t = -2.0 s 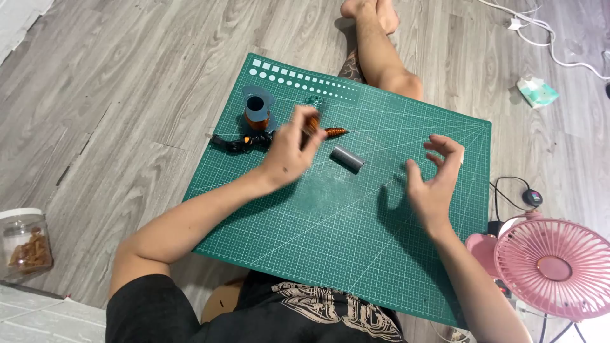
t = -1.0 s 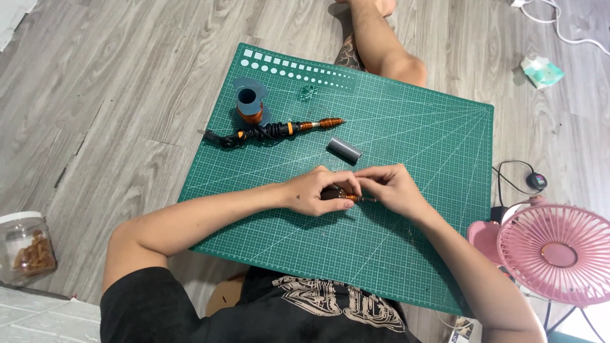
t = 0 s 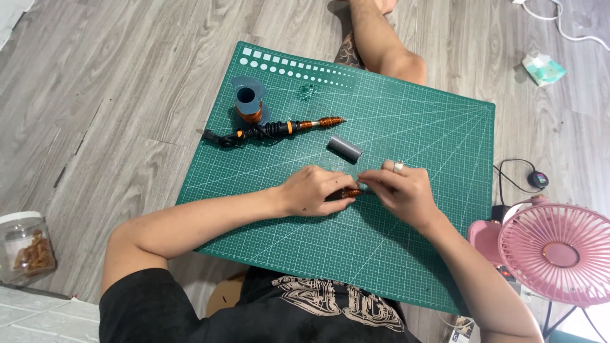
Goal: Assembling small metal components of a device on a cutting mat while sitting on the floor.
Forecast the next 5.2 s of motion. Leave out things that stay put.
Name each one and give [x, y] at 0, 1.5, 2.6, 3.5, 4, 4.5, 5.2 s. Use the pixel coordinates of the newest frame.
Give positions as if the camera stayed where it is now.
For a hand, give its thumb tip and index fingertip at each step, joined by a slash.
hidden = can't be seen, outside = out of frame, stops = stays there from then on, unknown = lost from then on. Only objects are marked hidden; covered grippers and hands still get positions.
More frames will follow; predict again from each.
brown rotor with copper coils and metal shaft: [335, 194] [328, 171] [328, 174] [328, 173] [331, 191] [331, 186] [332, 192]
left hand: [352, 198]/[354, 187] [347, 175]/[347, 160] [345, 176]/[345, 162] [346, 176]/[348, 165] [346, 191]/[349, 181] stops

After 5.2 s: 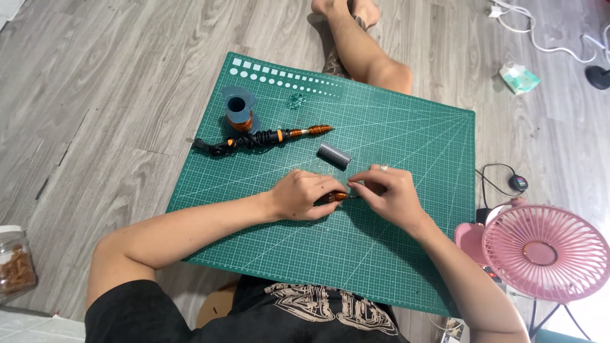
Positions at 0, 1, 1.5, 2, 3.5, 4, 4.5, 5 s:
brown rotor with copper coils and metal shaft: [324, 199] [324, 198] [319, 181] [325, 199] [318, 179] [326, 200] [327, 198] [323, 193]
left hand: [339, 200]/[344, 189] [340, 200]/[343, 189] [339, 182]/[341, 171] [341, 202]/[345, 188] [335, 179]/[339, 168] [338, 200]/[342, 191] [338, 193]/[348, 186] [339, 194]/[344, 183]
right hand: [353, 183]/[352, 182] [355, 181]/[356, 182] [348, 189]/[344, 187] [359, 178]/[357, 178] [346, 192]/[341, 189] [354, 184]/[352, 189] [359, 185]/[357, 179] [359, 181]/[354, 176]

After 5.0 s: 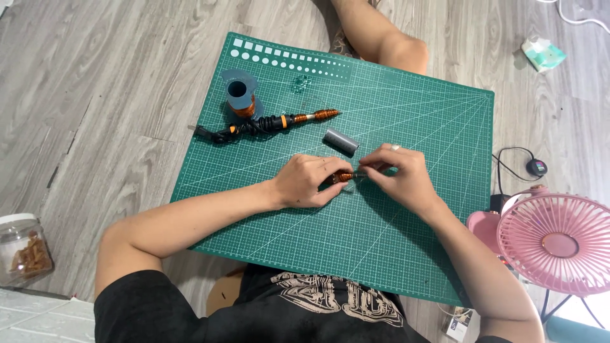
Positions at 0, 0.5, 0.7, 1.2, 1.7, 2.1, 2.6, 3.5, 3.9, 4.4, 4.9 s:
brown rotor with copper coils and metal shaft: [329, 180] [324, 162] [327, 165] [321, 158] [303, 138] [296, 130] [286, 123] [273, 106] [264, 97] [260, 105] [318, 164]
left hand: [346, 181]/[351, 170] [345, 164]/[344, 151] [345, 165]/[350, 157] [327, 146]/[338, 143] [301, 110]/[309, 112] [293, 104]/[303, 105] [281, 97]/[288, 94] [266, 77]/[274, 75] [278, 83]/[272, 75] [274, 89]/[268, 79] [334, 158]/[336, 148]
right hand: [367, 168]/[362, 163] [354, 184]/[350, 183] [352, 184]/[352, 186] [327, 227]/[322, 204] [338, 215]/[339, 214] [342, 210]/[345, 213] [354, 192]/[351, 192] [436, 129]/[425, 151] [430, 127]/[433, 144] [411, 135]/[422, 142] [356, 181]/[365, 149]

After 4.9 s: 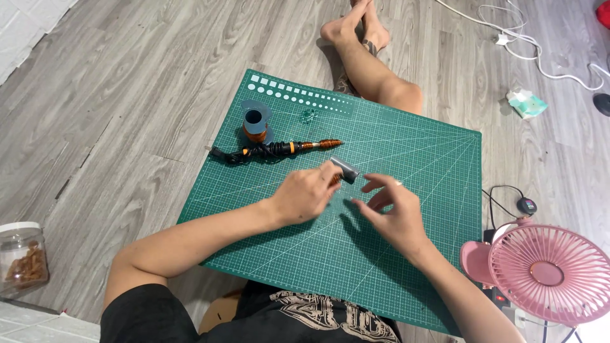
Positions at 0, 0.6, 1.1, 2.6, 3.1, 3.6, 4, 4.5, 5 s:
brown rotor with copper coils and metal shaft: [322, 186] [333, 192] [334, 191] [334, 192] [334, 206] [335, 205] [334, 201] [331, 196] [334, 202]
left hand: [337, 181]/[339, 171] [350, 194]/[351, 181] [345, 194]/[356, 179] [345, 199]/[349, 184] [344, 208]/[349, 200] [341, 207]/[352, 198] [344, 205]/[352, 195] [343, 199]/[351, 188] [342, 204]/[350, 197]
right hand: [357, 203]/[366, 173] [366, 200]/[356, 195] [363, 202]/[357, 200] [361, 196]/[360, 192] [362, 194]/[358, 194] [366, 190]/[365, 188] [363, 195]/[359, 197] [358, 198]/[359, 196] [366, 188]/[364, 185]

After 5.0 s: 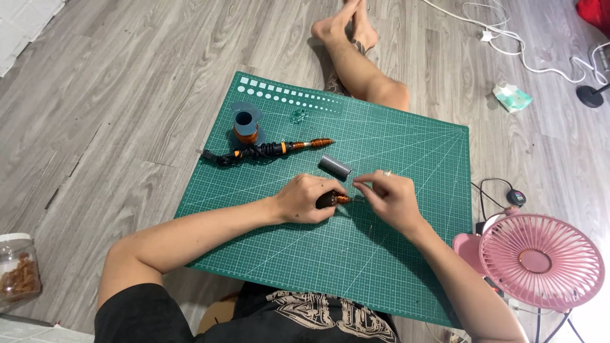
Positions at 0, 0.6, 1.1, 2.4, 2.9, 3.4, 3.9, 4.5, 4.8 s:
left hand: [334, 202]/[342, 194] [335, 202]/[343, 194] [334, 198]/[343, 187] [335, 205]/[343, 196] [335, 193]/[342, 182] [337, 205]/[349, 195] [337, 204]/[344, 196] [334, 193]/[341, 180] [341, 196]/[343, 188]
right hand: [358, 185]/[355, 182] [352, 192]/[349, 194] [352, 191]/[351, 188] [354, 188]/[354, 187] [349, 200]/[345, 199] [353, 192]/[353, 190] [348, 202]/[347, 200] [343, 197]/[342, 195] [347, 201]/[346, 200]

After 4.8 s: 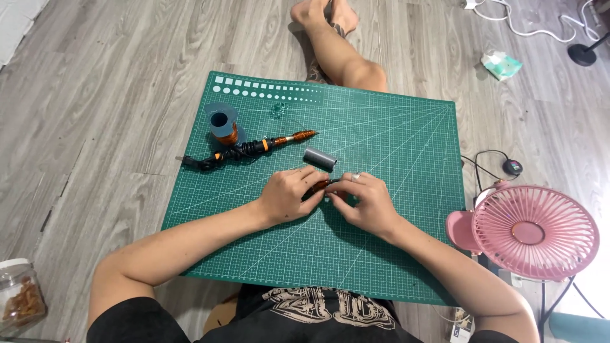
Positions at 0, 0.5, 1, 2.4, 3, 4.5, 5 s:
brown rotor with copper coils and metal shaft: [311, 191] [307, 202] [307, 203] [304, 184] [301, 175] [254, 147] [245, 145]
left hand: [324, 188]/[326, 179] [325, 202]/[323, 197] [325, 203]/[323, 197] [312, 175]/[323, 172] [300, 163]/[311, 158] [239, 122]/[249, 120] [226, 121]/[236, 119]
right hand: [330, 193]/[329, 192] [328, 201]/[329, 200] [330, 193]/[330, 191] [328, 183]/[324, 180] [308, 218]/[307, 212] [345, 227]/[335, 234] [354, 181]/[358, 186]

